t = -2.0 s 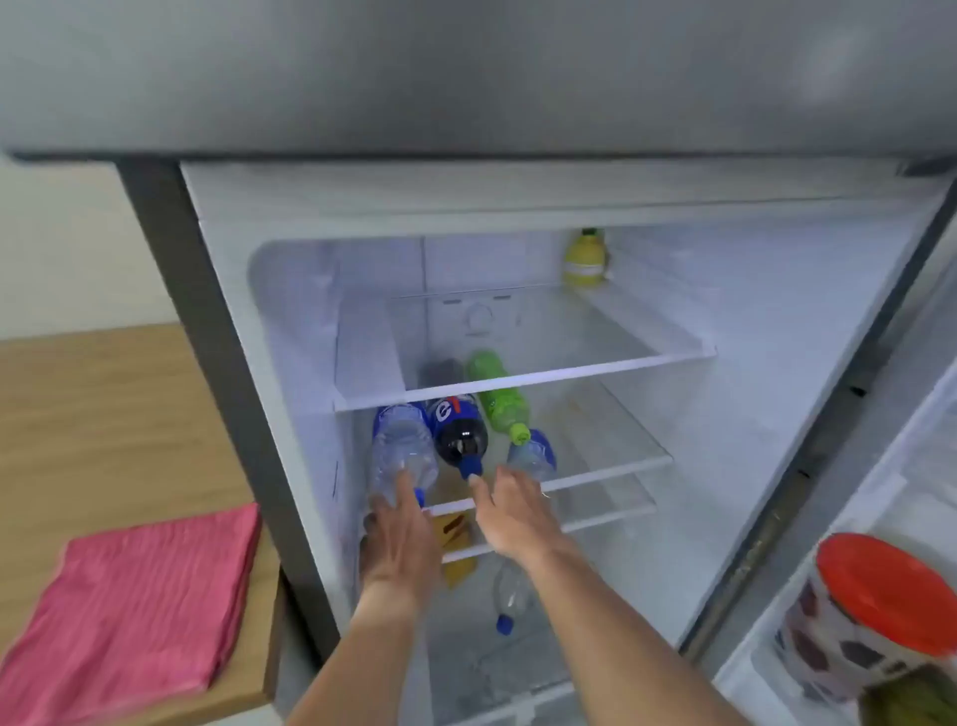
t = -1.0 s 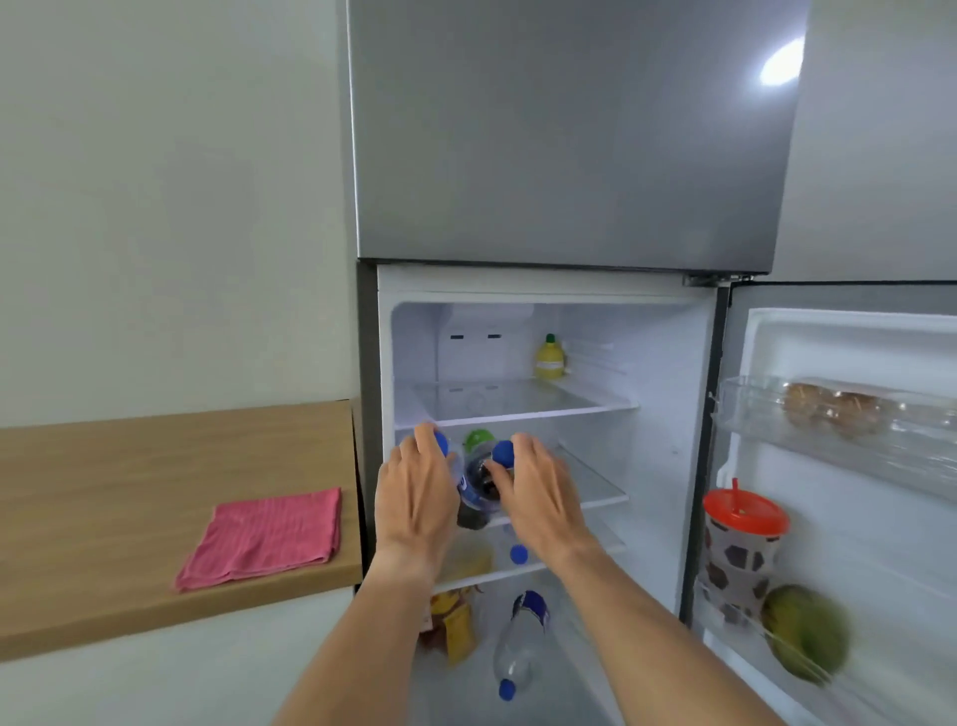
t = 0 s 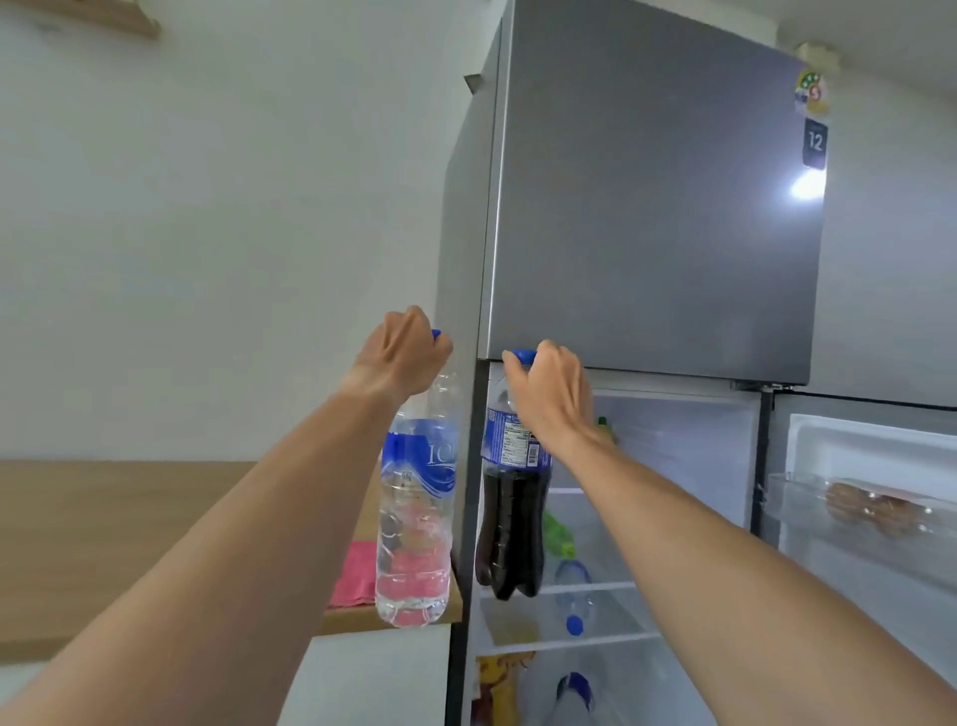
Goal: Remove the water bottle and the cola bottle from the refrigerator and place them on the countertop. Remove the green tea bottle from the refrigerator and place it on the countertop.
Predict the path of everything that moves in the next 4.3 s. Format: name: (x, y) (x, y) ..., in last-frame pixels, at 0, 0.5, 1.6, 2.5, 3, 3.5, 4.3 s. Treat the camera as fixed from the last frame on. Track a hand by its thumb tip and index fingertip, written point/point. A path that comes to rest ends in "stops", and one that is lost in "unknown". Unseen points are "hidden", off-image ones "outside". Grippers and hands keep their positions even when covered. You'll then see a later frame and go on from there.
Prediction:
large clear water bottle: (417, 494) (300, 454) (295, 410) stops
cola bottle with blue label: (514, 482) (378, 437) (354, 450) stops
green tea bottle: (556, 536) (556, 536) (556, 536) (556, 536) (556, 536) (546, 529) (593, 547)
left hand: (431, 335)/(415, 352) (324, 334)/(309, 343) (317, 391)/(313, 387) (534, 577)/(526, 583) (521, 564)/(496, 552) (524, 574)/(503, 563) (536, 570)/(518, 558)
right hand: (514, 348)/(530, 369) (386, 336)/(398, 354) (358, 405)/(378, 397) (586, 571)/(602, 565) (557, 550)/(576, 546) (553, 544)/(571, 549) (583, 465)/(602, 473)

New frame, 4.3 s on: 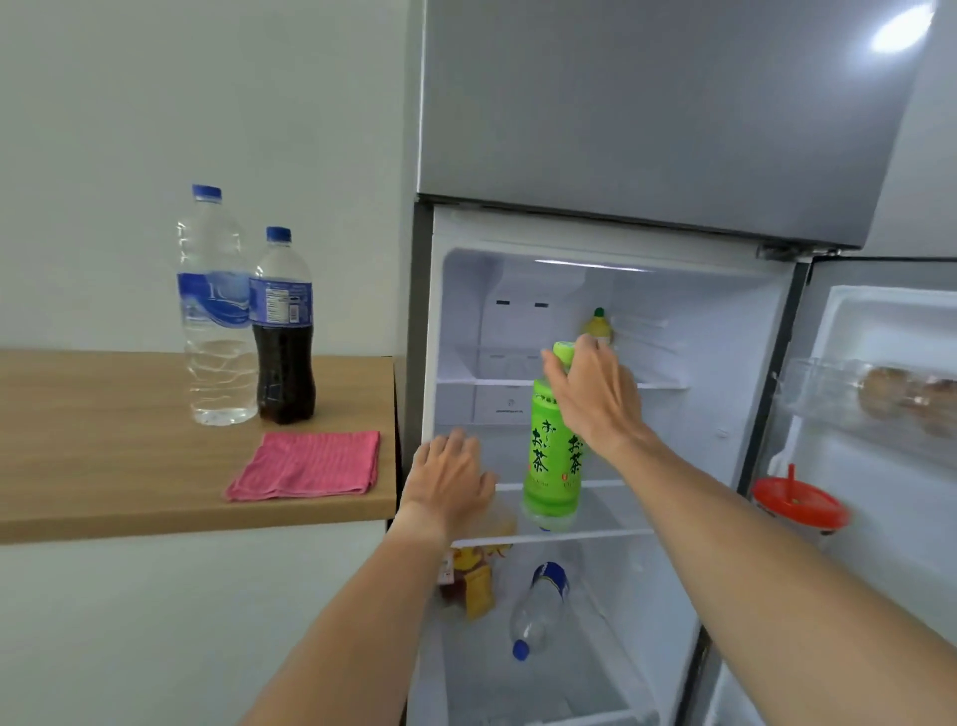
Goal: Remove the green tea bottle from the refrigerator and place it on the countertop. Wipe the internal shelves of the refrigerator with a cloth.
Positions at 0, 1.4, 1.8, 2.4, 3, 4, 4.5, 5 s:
green tea bottle: (556, 442) (202, 369) (207, 369) (207, 369) (207, 369) hidden hidden hidden
pink cloth: (309, 464) (309, 464) (311, 458) (325, 492) (552, 477) (588, 446) (534, 446) (560, 450)
left hand: (487, 465)/(470, 452) (163, 444)/(154, 452) (162, 466)/(151, 463) (224, 497)/(210, 486) (473, 470)/(476, 486) (484, 440)/(468, 428) stops
right hand: (549, 344)/(575, 356) (169, 277)/(216, 301) (233, 462)/(296, 433) (304, 491)/(311, 467) (546, 474)/(540, 458) (568, 436)/(573, 429) (514, 446)/(520, 430) (541, 446)/(547, 432)

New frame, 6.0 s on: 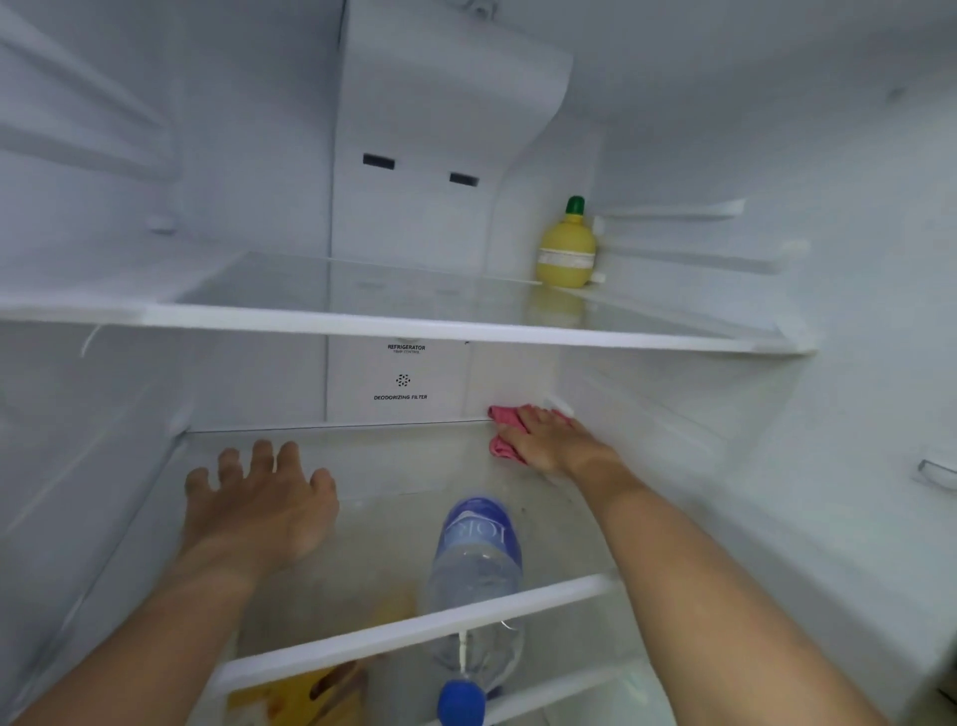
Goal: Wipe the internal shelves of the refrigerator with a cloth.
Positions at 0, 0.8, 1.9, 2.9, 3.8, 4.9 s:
pink cloth: (516, 428) (516, 532) (291, 463) (574, 494) (535, 590) outside
left hand: (317, 466)/(289, 439) (245, 521)/(233, 479) (239, 523)/(217, 480) (265, 512)/(214, 490) (189, 584)/(202, 592) outside
right hand: (498, 429)/(512, 404) (454, 541)/(468, 482) (258, 476)/(261, 436) (541, 512)/(527, 455) (515, 598)/(481, 530) outside

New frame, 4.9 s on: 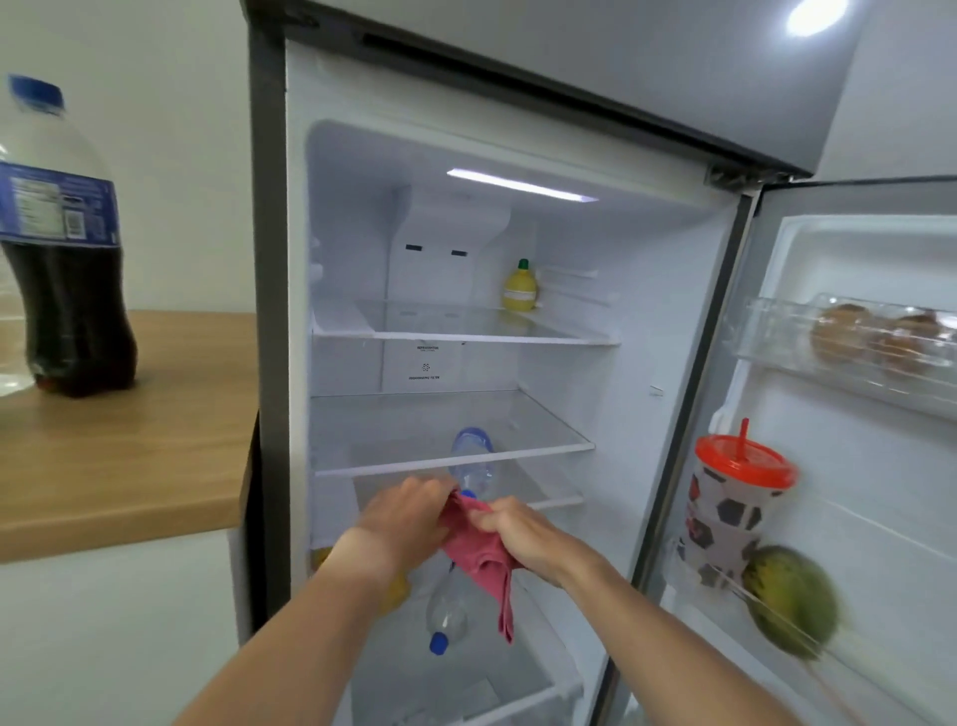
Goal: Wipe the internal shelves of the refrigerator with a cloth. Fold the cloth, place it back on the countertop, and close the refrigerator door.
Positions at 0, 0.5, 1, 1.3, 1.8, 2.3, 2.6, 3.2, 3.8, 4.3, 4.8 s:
pink cloth: (478, 551) (415, 580) (393, 559) (395, 500) (159, 384) (88, 433) (81, 446) (73, 451) stops
lower refrigerator door: (837, 472) (837, 472) (837, 472) (837, 472) (837, 472) (837, 472) (837, 472) (837, 472) (837, 472) outside outside
left hand: (451, 518)/(453, 495) (434, 505)/(430, 496) (392, 485)/(380, 471) (351, 431)/(336, 440) (44, 312)/(50, 308) outside/(3, 472) outside (166, 555)/(132, 465) (215, 619)/(190, 504) (385, 605)/(357, 491) (405, 611)/(377, 489)
right hand: (471, 517)/(467, 544) (419, 579)/(436, 564) (475, 531)/(489, 546) (482, 444)/(493, 464) (254, 304)/(267, 312) (182, 454)/(176, 462) (182, 479)/(180, 468) (404, 574)/(445, 514) (793, 705)/(856, 659) (757, 717)/(831, 651) outside/(732, 643)

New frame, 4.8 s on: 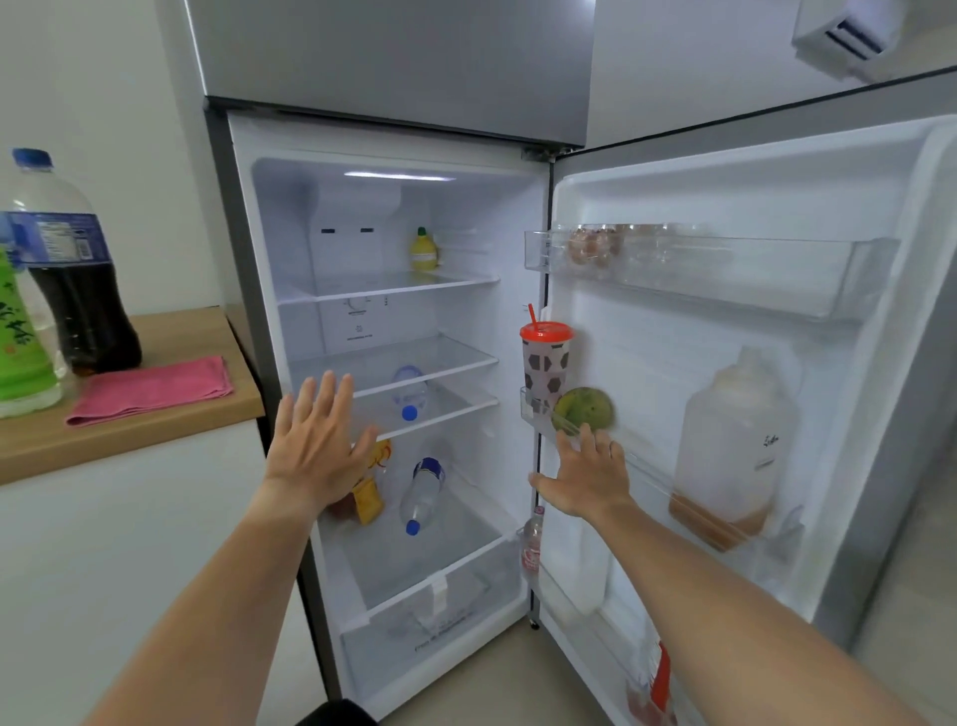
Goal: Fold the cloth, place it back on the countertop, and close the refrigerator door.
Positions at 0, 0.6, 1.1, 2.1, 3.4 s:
lower refrigerator door: (703, 427) (654, 396) (555, 381) (433, 397) (412, 326)
left hand: (373, 420)/(344, 370) (320, 427)/(282, 377) (217, 433)/(161, 389) (151, 401)/(86, 363) (164, 382)/(142, 409)
right hand: (532, 470)/(561, 427) (403, 455)/(427, 398) (271, 402)/(297, 331) (235, 185)/(266, 95) (226, 194)/(250, 124)

